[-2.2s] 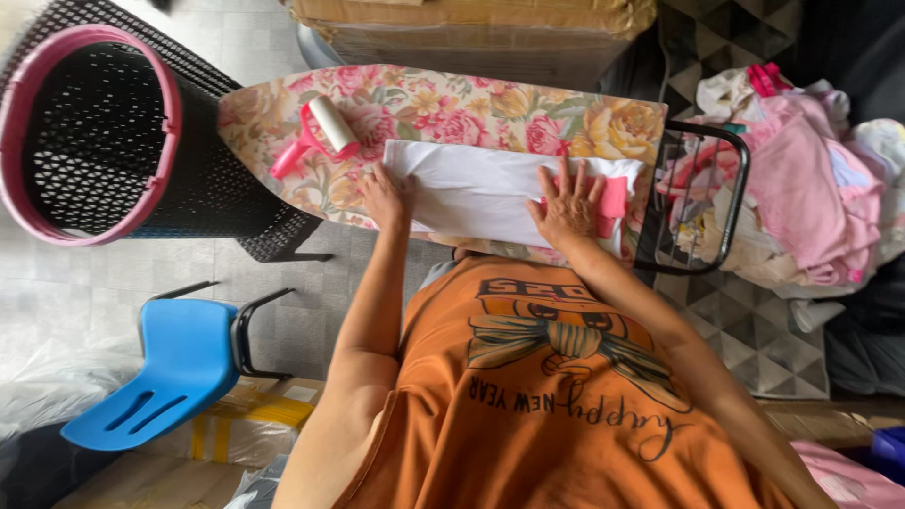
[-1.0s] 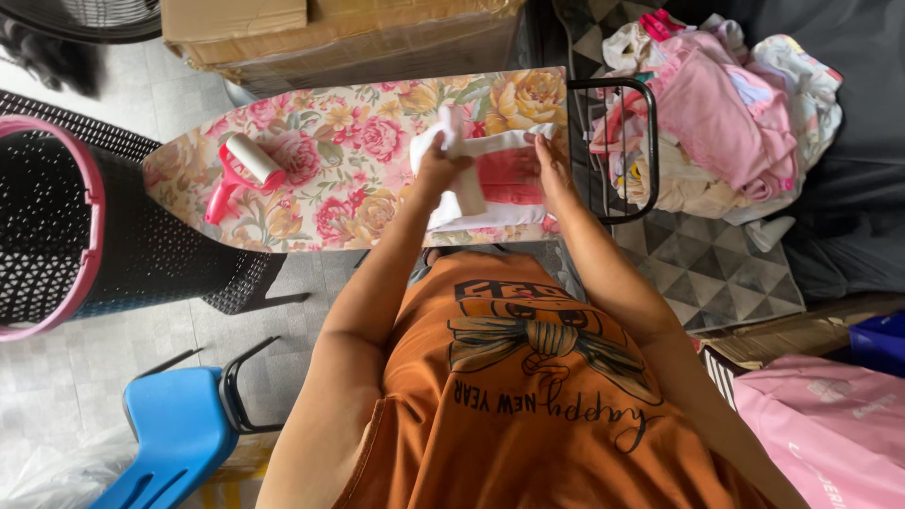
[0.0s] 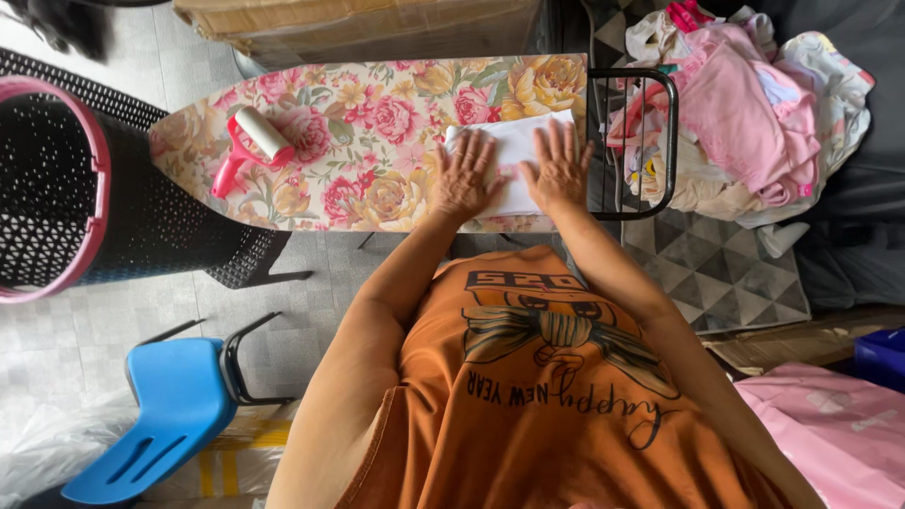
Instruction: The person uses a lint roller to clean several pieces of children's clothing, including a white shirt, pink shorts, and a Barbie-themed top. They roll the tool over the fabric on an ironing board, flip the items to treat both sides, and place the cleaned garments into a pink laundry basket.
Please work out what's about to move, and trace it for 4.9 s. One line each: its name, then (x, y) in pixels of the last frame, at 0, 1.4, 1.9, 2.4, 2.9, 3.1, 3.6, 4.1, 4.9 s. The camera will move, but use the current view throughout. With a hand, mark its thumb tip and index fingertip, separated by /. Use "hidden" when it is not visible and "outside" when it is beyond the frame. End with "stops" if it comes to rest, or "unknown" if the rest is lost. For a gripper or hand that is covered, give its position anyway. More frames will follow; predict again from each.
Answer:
white shirt with cat print: (511, 165) (217, 196) (34, 225) (133, 227) (156, 221) (156, 221) hidden hidden hidden
left hand: (504, 181)/(487, 143) (138, 216)/(127, 183) outside (72, 269)/(70, 274) (46, 255)/(41, 249) (54, 252)/(59, 239) (256, 270)/(265, 254) (544, 232)/(554, 222) (680, 183)/(685, 151)
right hand: (524, 163)/(542, 130) (201, 208)/(163, 220) (5, 208)/(10, 207) (106, 212)/(95, 190) (33, 204)/(27, 190) (75, 225)/(64, 214) (293, 252)/(290, 238) (653, 202)/(658, 196) (788, 158)/(792, 152)

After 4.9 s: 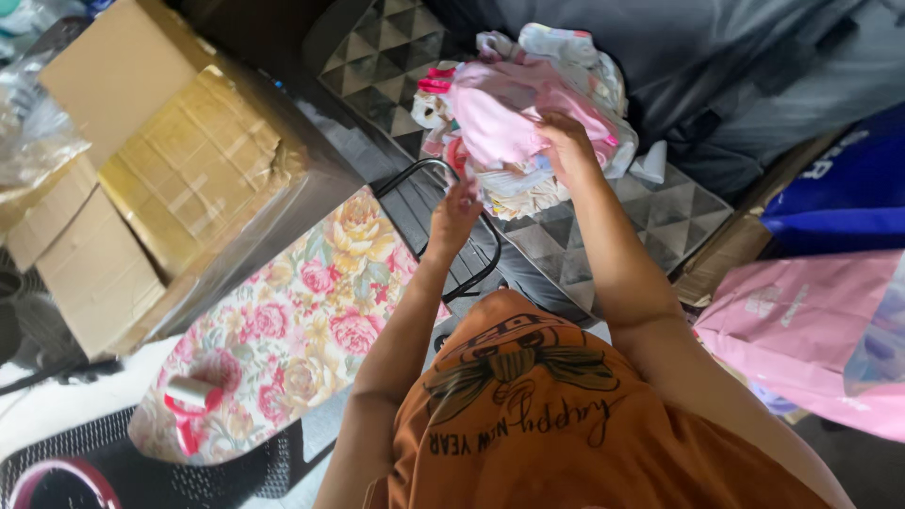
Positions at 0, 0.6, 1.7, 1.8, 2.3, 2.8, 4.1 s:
pink shorts: (506, 110) (325, 205) (331, 298) (323, 298) (309, 387) (270, 433) (288, 302)
left hand: (484, 202)/(470, 177) (313, 234)/(301, 215) (364, 384)/(359, 385) (345, 384)/(339, 381) (310, 422)/(309, 414) (218, 469)/(217, 466) (184, 390)/(158, 387)
right hand: (542, 128)/(542, 122) (340, 173)/(336, 173) (315, 351)/(287, 337) (320, 351)/(306, 352) (264, 433)/(265, 431) (260, 387)/(255, 383) (340, 231)/(345, 231)

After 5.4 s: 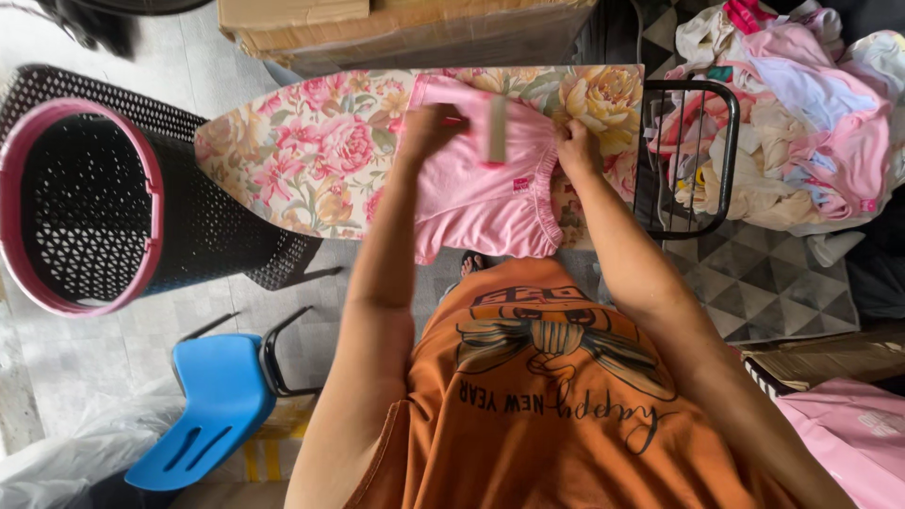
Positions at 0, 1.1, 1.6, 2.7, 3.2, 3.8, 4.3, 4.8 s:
pink shorts: (484, 173) (464, 163) (477, 149) (474, 120) stops
pink lint roller: (484, 127) (321, 166) (321, 158) (321, 158) (321, 158) (321, 158) (318, 161) (489, 154)
left hand: (468, 124)/(462, 122) (316, 171)/(309, 173) (403, 137)/(400, 139) (413, 201)/(411, 204) (389, 93)/(390, 97) (410, 197)/(406, 198) (328, 188)/(309, 182) (477, 161)/(474, 165)
right hand: (555, 123)/(564, 129) (531, 142)/(544, 139) (541, 125)/(546, 119) (539, 156)/(539, 153) (544, 157)/(544, 156) (543, 147)/(543, 150) (541, 142)/(547, 152) (545, 154)/(551, 149)

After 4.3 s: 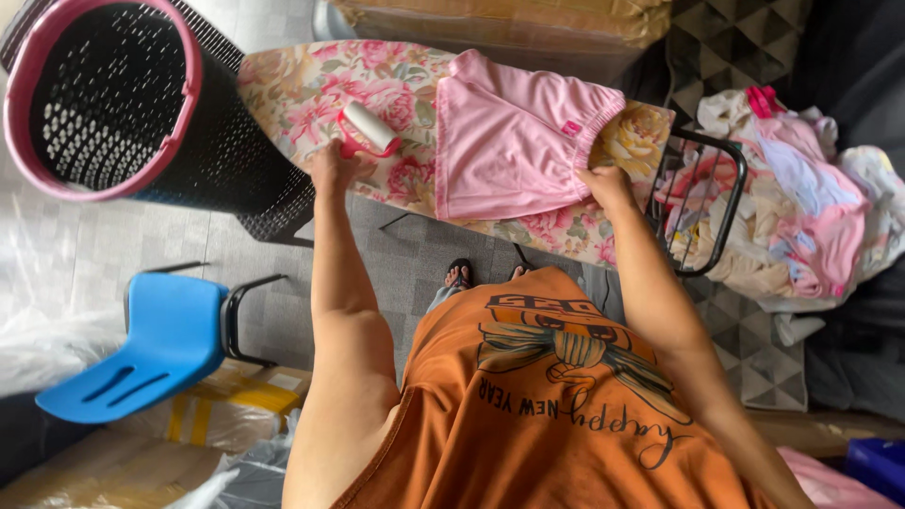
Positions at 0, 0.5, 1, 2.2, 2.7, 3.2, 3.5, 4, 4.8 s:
pink shorts: (516, 137) (520, 132) (518, 131) (521, 142) (525, 135) (503, 239) (474, 255) (490, 190) (508, 176)
pink lint roller: (361, 133) (531, 170) (543, 157) (368, 129) stops
left hand: (362, 162)/(344, 152) (515, 173)/(509, 177) (518, 153)/(516, 159) (357, 130)/(342, 126) (479, 221)/(459, 166) (426, 283)/(427, 275) (390, 300)/(383, 291) (442, 91)/(435, 86) (383, 145)/(338, 120)
right hand: (579, 171)/(581, 183) (579, 183)/(586, 180) (578, 185)/(587, 181) (585, 206)/(583, 171) (551, 199)/(547, 193) (504, 303)/(495, 303) (464, 306)/(467, 305) (575, 165)/(561, 164) (562, 194)/(598, 154)

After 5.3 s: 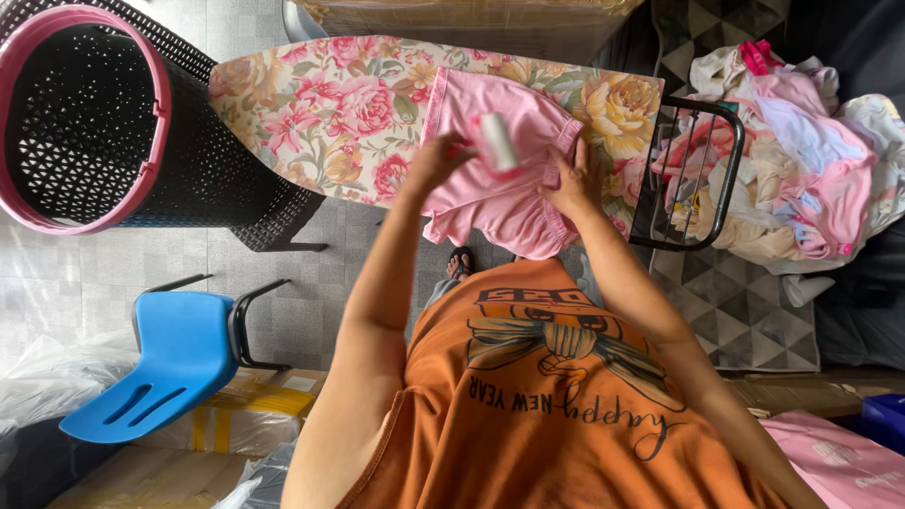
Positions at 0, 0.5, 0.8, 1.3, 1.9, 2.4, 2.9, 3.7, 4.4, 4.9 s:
pink shorts: (502, 167) (489, 170) (498, 178) (501, 183) (497, 167) (508, 161) (509, 136) (518, 136) (512, 130) (516, 140)
pink lint roller: (489, 146) (402, 150) (499, 143) (530, 123) (362, 118) (362, 118) (362, 118) (362, 118) (560, 162) (540, 139)
left hand: (473, 152)/(469, 146) (386, 155)/(373, 172) (485, 138)/(464, 148) (504, 120)/(487, 130) (421, 160)/(403, 150) (440, 74)/(430, 74) (464, 221)/(452, 192) (349, 138)/(320, 118) (528, 165)/(511, 163) (516, 143)/(496, 150)
right hand: (539, 192)/(550, 146) (536, 179)/(553, 138) (539, 190)/(561, 132) (544, 190)/(567, 134) (559, 165)/(602, 140) (603, 109)/(612, 94) (560, 166)/(572, 164) (581, 178)/(598, 179) (591, 177)/(597, 178) (575, 159)/(585, 153)

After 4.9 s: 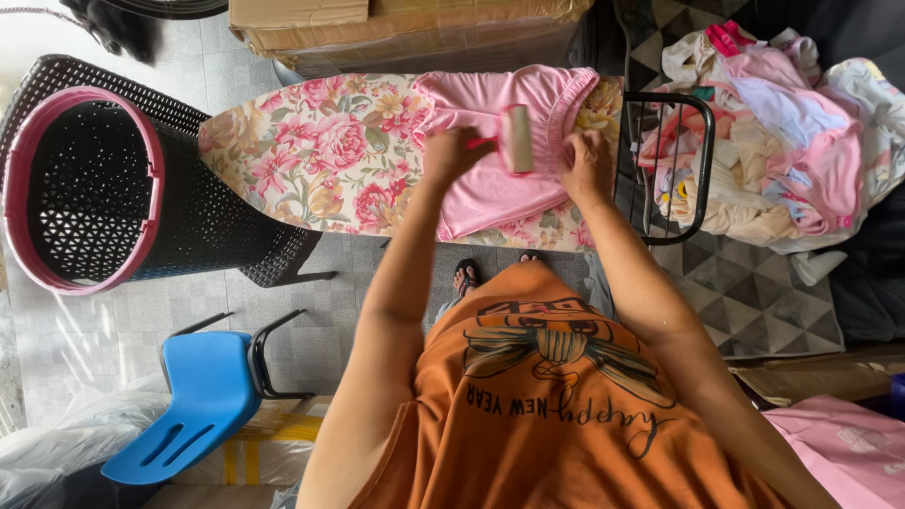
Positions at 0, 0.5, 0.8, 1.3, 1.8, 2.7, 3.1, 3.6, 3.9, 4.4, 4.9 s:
pink shorts: (498, 144) (498, 143) (503, 142) (485, 145) (494, 135) (447, 269) (426, 319) (418, 280) (428, 284) (417, 285) (414, 299)
pink lint roller: (508, 140) (424, 122) (446, 128) (330, 155) (345, 175) stops
left hand: (496, 147)/(479, 156) (410, 134)/(406, 135) (433, 134)/(426, 137) (338, 145)/(326, 141) (513, 180)/(498, 179) (454, 277)/(448, 270) (410, 280)/(407, 270) (396, 312)/(389, 305) (415, 343)/(410, 337) (394, 315)/(385, 310) (396, 322)/(392, 317)
right hand: (559, 155)/(567, 147) (554, 167)/(568, 155) (559, 163)/(573, 153) (530, 196)/(536, 185) (523, 216)/(522, 207) (455, 247)/(432, 259) (458, 359)/(444, 367) (487, 300)/(485, 278) (440, 265)/(448, 243) (446, 283)/(452, 264) (451, 321)/(456, 306)

